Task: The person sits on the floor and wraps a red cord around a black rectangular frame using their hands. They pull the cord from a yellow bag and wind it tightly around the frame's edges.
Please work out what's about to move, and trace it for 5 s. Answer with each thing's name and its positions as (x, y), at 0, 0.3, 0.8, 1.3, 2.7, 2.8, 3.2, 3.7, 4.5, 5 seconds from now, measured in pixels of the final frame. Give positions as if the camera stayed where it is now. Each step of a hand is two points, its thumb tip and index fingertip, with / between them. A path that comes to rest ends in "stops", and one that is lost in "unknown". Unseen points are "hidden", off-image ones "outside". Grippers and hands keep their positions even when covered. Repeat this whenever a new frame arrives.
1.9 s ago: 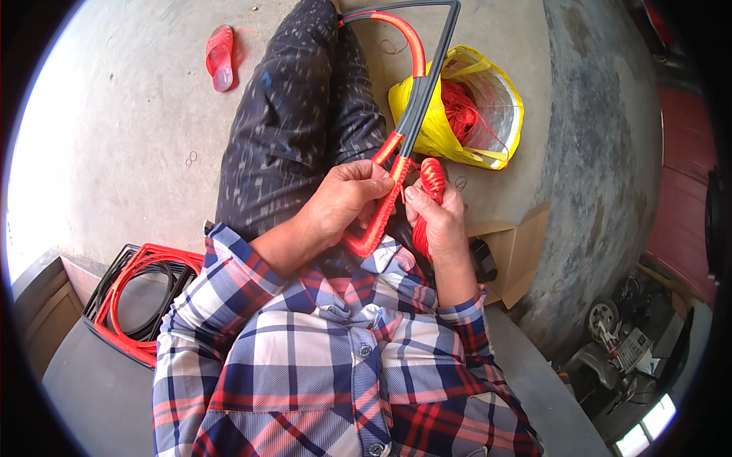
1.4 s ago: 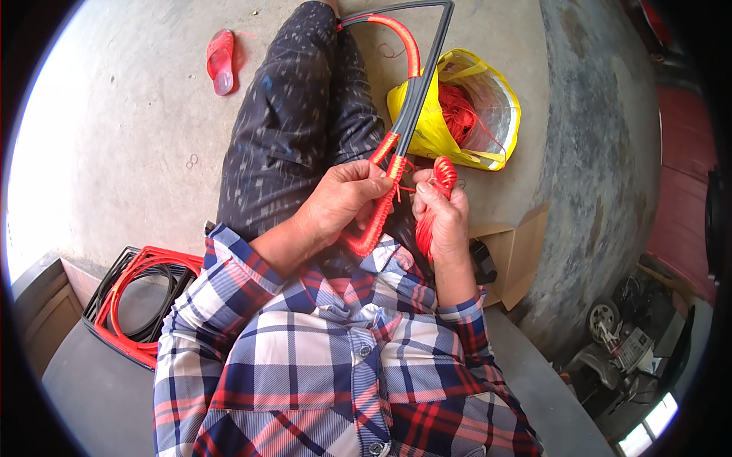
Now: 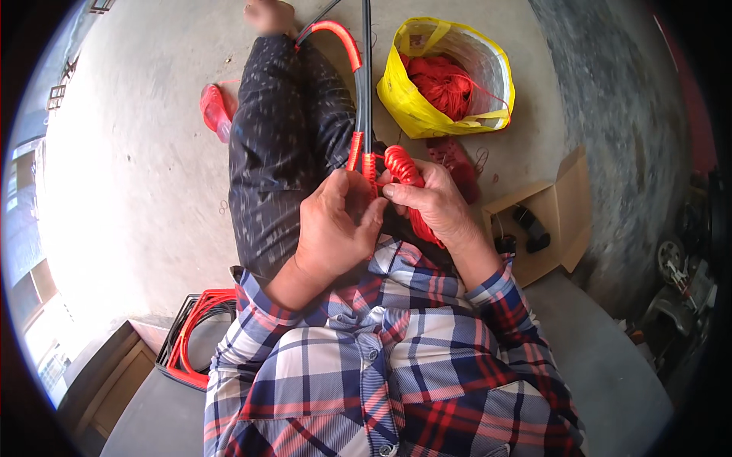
hand-sized bundle of red cord: (412, 193) (411, 193) (410, 189) (417, 193) (437, 191) (444, 190) (412, 194) (420, 200) (437, 193) (257, 137)
left hand: (373, 196)/(364, 193) (371, 191)/(362, 191) (370, 194)/(363, 196) (370, 189)/(364, 193) (376, 178)/(379, 190) (376, 178)/(379, 189) (378, 180)/(379, 190) (373, 178)/(376, 190) (357, 178)/(360, 176) (286, 145)/(293, 126)
right hand: (387, 188)/(384, 183) (387, 187)/(383, 185) (385, 182)/(388, 182) (395, 182)/(396, 186) (420, 176)/(422, 178) (424, 171)/(424, 175) (384, 185)/(389, 186) (401, 196)/(404, 198) (446, 175)/(418, 157) (445, 170)/(412, 152)

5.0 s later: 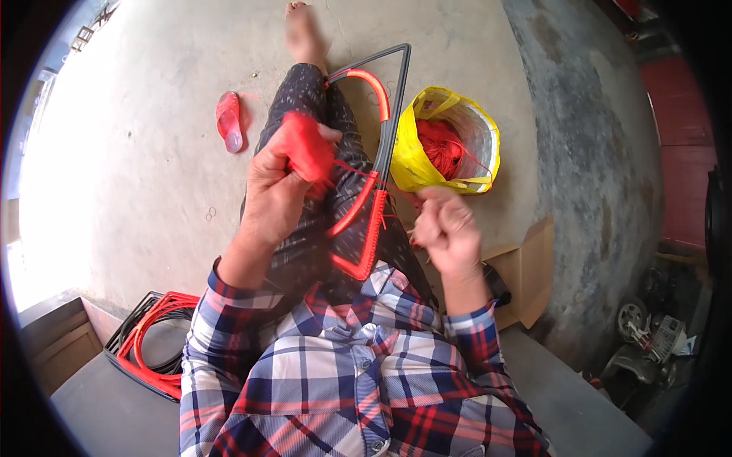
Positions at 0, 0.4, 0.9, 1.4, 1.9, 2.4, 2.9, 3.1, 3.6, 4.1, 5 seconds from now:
hand-sized bundle of red cord: (307, 151) (317, 198) (384, 201) (549, 243) (418, 203) (506, 285) (529, 291) (430, 221) (385, 217) (364, 195) (416, 217)
left hand: (328, 165)/(339, 151) (349, 208)/(345, 199) (350, 199)/(358, 170) (378, 191)/(385, 184) (377, 192)/(381, 184) (378, 187)/(380, 186) (395, 197)/(394, 179) (349, 173)/(345, 174) (350, 220)/(355, 206) (346, 185)/(355, 167) (368, 188)/(377, 173)
right hand: (441, 214)/(416, 197) (376, 217)/(370, 196) (411, 200)/(410, 188) (579, 226)/(563, 202) (403, 200)/(406, 192) (498, 300)/(505, 280) (552, 303)/(537, 267) (421, 231)/(421, 217) (372, 223)/(373, 205) (370, 209)/(374, 171) (412, 198)/(409, 200)

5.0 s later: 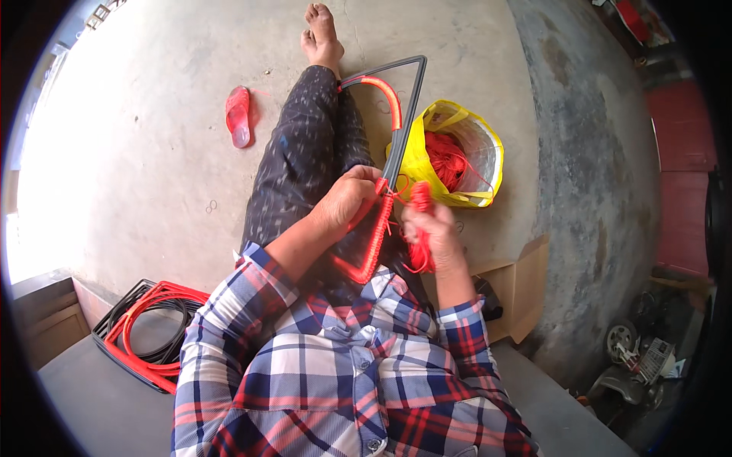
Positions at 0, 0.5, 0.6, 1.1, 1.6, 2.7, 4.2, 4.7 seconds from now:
hand-sized bundle of red cord: (420, 226) (468, 263) (466, 265) (445, 249) (373, 192) (395, 208) (487, 282) (388, 223)
left hand: (375, 195)/(385, 181) (383, 190)/(380, 191) (382, 192)/(381, 190) (411, 232)/(409, 208) (337, 141)/(367, 138) (362, 204)/(367, 190) (398, 208)/(395, 179) (366, 213)/(361, 216)
right hand: (417, 208)/(414, 209) (470, 246)/(476, 253) (467, 249)/(472, 256) (460, 231)/(430, 228) (448, 225)/(390, 218) (415, 216)/(415, 205) (512, 296)/(487, 271) (379, 230)/(379, 213)

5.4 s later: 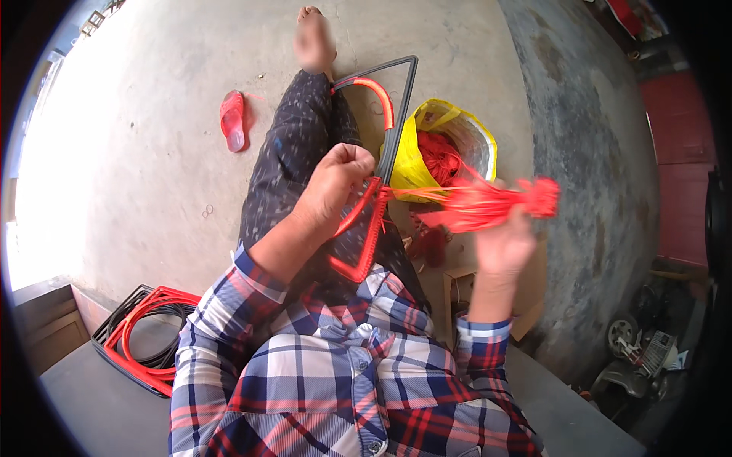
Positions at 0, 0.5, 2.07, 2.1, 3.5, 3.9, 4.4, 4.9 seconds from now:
hand-sized bundle of red cord: (492, 203) (405, 222) (245, 127) (234, 122) (397, 223) (551, 238) (454, 221) (436, 250)
left hand: (369, 161)/(369, 159) (375, 192)/(384, 180) (213, 100)/(242, 75) (196, 97)/(228, 69) (357, 225)/(364, 213) (352, 182)/(358, 167) (376, 188)/(380, 184) (379, 186)/(380, 189)
right hand: (522, 207)/(514, 185) (409, 206)/(401, 190) (449, 196)/(425, 183) (444, 199)/(417, 185) (388, 226)/(392, 210) (580, 253)/(575, 234) (456, 212)/(450, 192) (430, 247)/(433, 238)

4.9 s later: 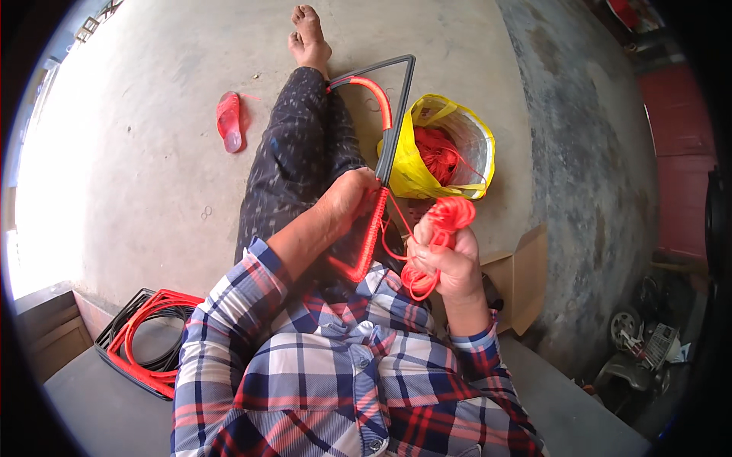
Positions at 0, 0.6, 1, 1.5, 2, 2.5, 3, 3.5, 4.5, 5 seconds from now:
black rectangular frame partly wrapped in red cord: (385, 161) (381, 158) (381, 158) (381, 158) (381, 159) (382, 158) (380, 158) (394, 156) (394, 156) (390, 147)
hand-sized bundle of red cord: (435, 246) (408, 226) (350, 200) (501, 219) (450, 221) (497, 218) (469, 233) (375, 163) (374, 207) (413, 187)
left hand: (376, 184)/(378, 186) (347, 176)/(340, 179) (340, 184)/(332, 185) (353, 161)/(354, 159) (362, 184)/(365, 163) (371, 181)/(378, 183) (372, 185)/(368, 173) (390, 176)/(405, 168) (356, 212)/(354, 203) (398, 198)/(398, 181)
right hand: (429, 243)/(431, 234) (411, 228)/(402, 212) (393, 213)/(396, 186) (545, 213)/(532, 189) (457, 199)/(454, 199) (500, 198)/(502, 204) (487, 211)/(462, 201) (490, 176)/(453, 155) (383, 222)/(382, 210) (423, 197)/(429, 180)

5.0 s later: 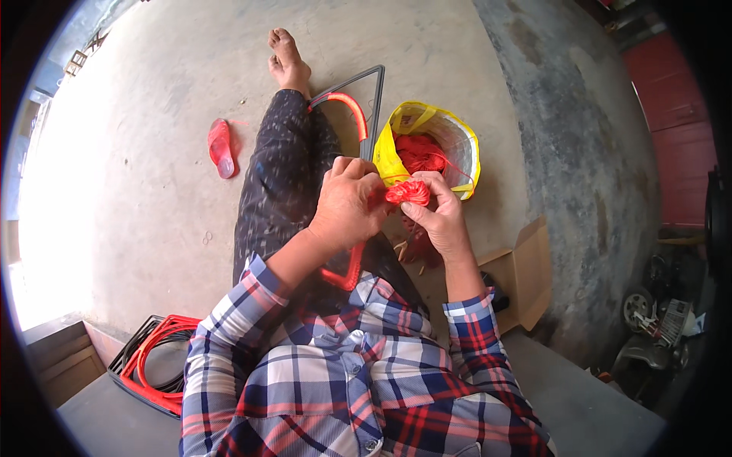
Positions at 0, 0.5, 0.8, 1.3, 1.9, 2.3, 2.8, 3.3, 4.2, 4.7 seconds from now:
hand-sized bundle of red cord: (396, 195) (391, 197) (472, 195) (437, 211) (431, 249) (483, 269) (517, 205) (399, 241) (345, 205) (514, 182)
left hand: (382, 208)/(381, 191) (376, 209)/(379, 191) (349, 194)/(349, 171) (362, 197)/(366, 192) (363, 193)/(362, 198) (377, 199)/(370, 179) (360, 228)/(379, 178) (322, 180)/(319, 177) (333, 184)/(335, 186) (353, 179)/(352, 184)
right hand: (406, 204)/(411, 187) (409, 206)/(408, 196) (515, 180)/(499, 163) (437, 198)/(432, 182) (424, 242)/(435, 226) (500, 267)/(489, 239) (550, 206)/(539, 178) (412, 237)/(393, 226) (342, 211)/(349, 191) (559, 176)/(543, 164)

